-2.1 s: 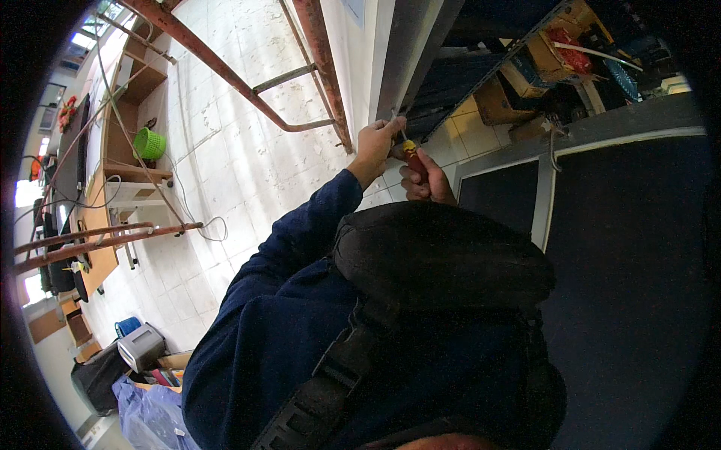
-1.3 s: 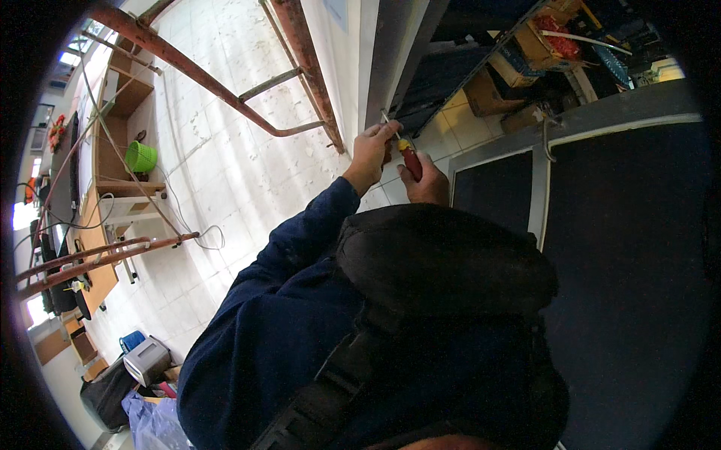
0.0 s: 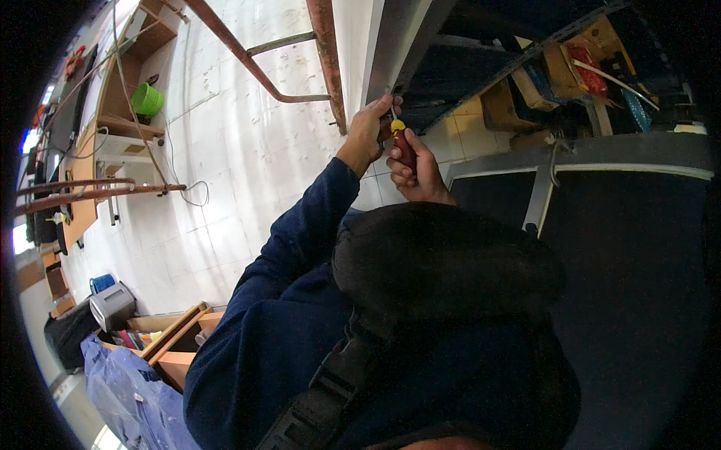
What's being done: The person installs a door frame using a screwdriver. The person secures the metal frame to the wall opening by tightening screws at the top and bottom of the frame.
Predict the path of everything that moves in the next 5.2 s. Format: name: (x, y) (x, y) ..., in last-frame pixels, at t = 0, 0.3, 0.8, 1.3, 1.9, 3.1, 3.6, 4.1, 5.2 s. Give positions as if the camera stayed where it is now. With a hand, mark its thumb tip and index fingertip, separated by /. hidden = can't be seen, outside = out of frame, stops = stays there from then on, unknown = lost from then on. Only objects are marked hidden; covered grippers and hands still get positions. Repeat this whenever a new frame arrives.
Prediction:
left hand: (385, 96)/(396, 102) (393, 105)/(397, 112) stops
right hand: (406, 130)/(391, 137) (398, 129)/(399, 129) (399, 133)/(401, 130) (391, 141)/(398, 148) (417, 141)/(395, 149) (409, 141)/(386, 144) (398, 133)/(379, 140) (391, 148)/(391, 141) (397, 140)/(398, 140)

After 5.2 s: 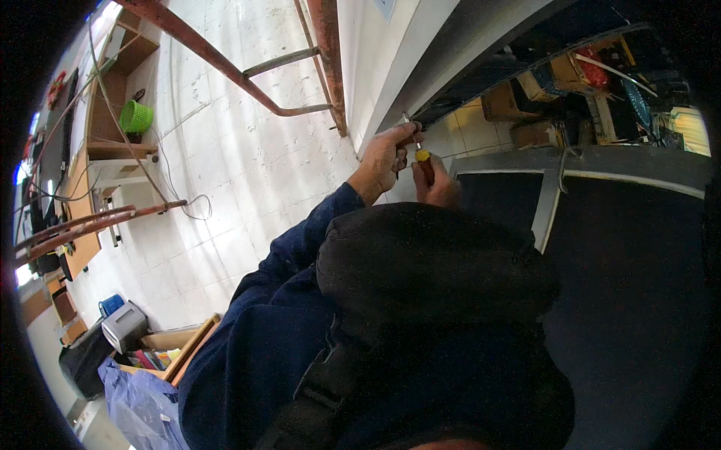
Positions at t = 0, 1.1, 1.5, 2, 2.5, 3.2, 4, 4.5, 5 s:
red and yellow screwdriver: (422, 156) (437, 186) (433, 171) (436, 174) (503, 131) (534, 28) (507, 112) (417, 155) (417, 151)
left hand: (407, 122)/(416, 127) (370, 114)/(371, 119) (403, 120)/(368, 126) (395, 111)/(372, 107) (355, 110)/(381, 120) (384, 102)/(405, 106) (374, 121)/(409, 131) (399, 119)/(412, 123) (404, 117)/(412, 122)
right hand: (413, 161)/(411, 157) (433, 197)/(440, 185) (434, 186)/(433, 177) (439, 185)/(436, 175) (469, 134)/(481, 126) (458, 18)/(583, 20) (466, 110)/(496, 91) (421, 169)/(413, 168) (424, 162)/(412, 164)

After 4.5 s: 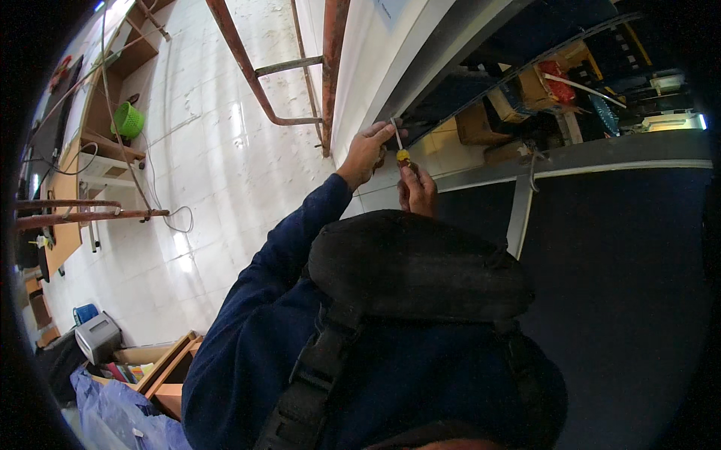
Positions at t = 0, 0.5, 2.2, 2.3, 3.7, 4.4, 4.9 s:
left hand: (388, 124)/(399, 129) (392, 124)/(399, 130) (368, 136)/(395, 149) (362, 134)/(393, 146) (357, 121)/(386, 121) (354, 122)/(384, 122) (370, 154)/(379, 174)
right hand: (407, 167)/(399, 169) (410, 161)/(399, 164) (426, 165)/(411, 170) (426, 167)/(411, 170) (426, 161)/(423, 159) (415, 161)/(424, 149) (409, 159)/(420, 153)

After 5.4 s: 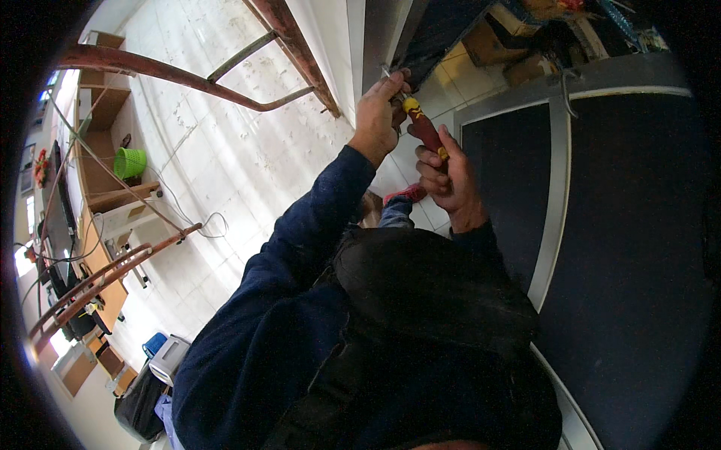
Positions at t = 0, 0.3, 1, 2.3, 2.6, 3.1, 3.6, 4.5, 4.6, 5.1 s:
red and yellow screwdriver: (412, 109) (405, 103) (411, 115) (415, 104) (415, 98) (421, 90) (426, 88) (441, 115) (440, 118) (444, 120)
left hand: (391, 72)/(402, 76) (376, 84)/(388, 88) (392, 89)/(399, 99) (383, 60)/(396, 53) (384, 56)/(397, 52) (387, 57)/(403, 55) (385, 60)/(402, 53) (376, 91)/(391, 95) (373, 88)/(387, 88) (374, 78)/(386, 77)
right hand: (447, 124)/(419, 127) (420, 125)/(421, 98) (419, 141)/(414, 138) (431, 120)/(423, 121) (430, 112)/(426, 121) (440, 90)/(426, 107) (435, 97)/(425, 92) (449, 128)/(442, 115) (448, 130)/(442, 117) (453, 132)/(446, 122)

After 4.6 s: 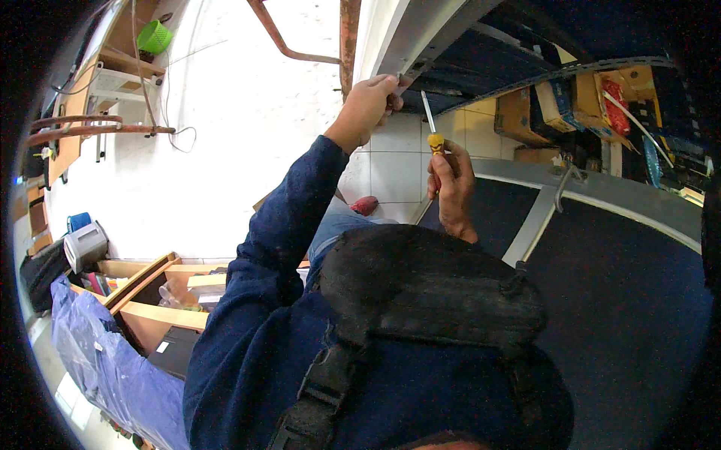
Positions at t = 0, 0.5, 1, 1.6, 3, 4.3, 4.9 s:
red and yellow screwdriver: (436, 142) (438, 147) (447, 136) (422, 111) (443, 99) (436, 123) (435, 112)
small silver screw: hidden (402, 65) (415, 51) (402, 70) (405, 73) (408, 70) (413, 75)
left hand: (395, 83)/(406, 92) (401, 74)/(413, 81) (409, 71)/(415, 71) (396, 82)/(409, 90) (399, 78)/(404, 83) (411, 81)/(407, 95) (415, 83)/(415, 98)
right hand: (437, 156)/(439, 143) (440, 161)/(439, 150) (443, 155)/(443, 138) (430, 125)/(416, 133) (459, 103)/(450, 105) (444, 148)/(450, 126) (434, 137)/(450, 121)

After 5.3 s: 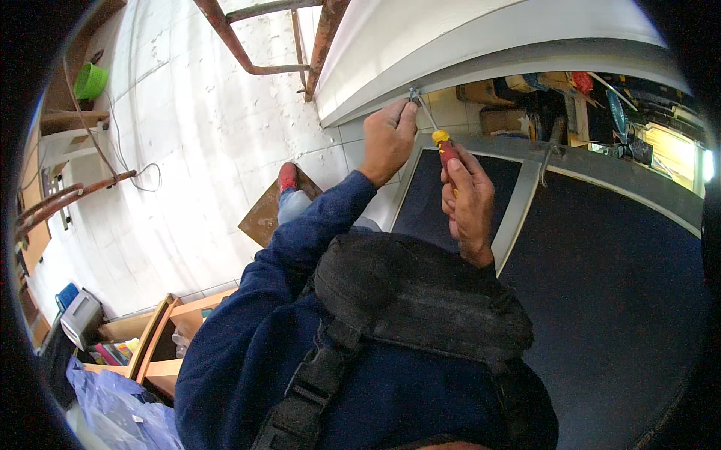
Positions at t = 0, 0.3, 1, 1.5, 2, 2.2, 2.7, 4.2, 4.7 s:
red and yellow screwdriver: (442, 138) (455, 156) (447, 158) (453, 145) (450, 156) (449, 156) (442, 145) (432, 136) (432, 136)
small silver screw: (411, 94) (419, 111) (407, 94) (431, 89) (409, 93) stops
left hand: (417, 103)/(416, 114) (417, 118)/(420, 125) (411, 105)/(425, 107) (429, 101)/(437, 111) (412, 102)/(424, 108) (413, 101)/(423, 109) (413, 102)/(420, 111) (409, 106)/(417, 117) (406, 105)/(413, 116)
right hand: (457, 160)/(448, 148) (473, 178)/(461, 163) (462, 183)/(451, 165) (459, 173)/(455, 156) (458, 184)/(459, 163) (457, 184)/(458, 163) (449, 172)/(453, 154) (442, 146)/(441, 144) (447, 142)/(432, 146)

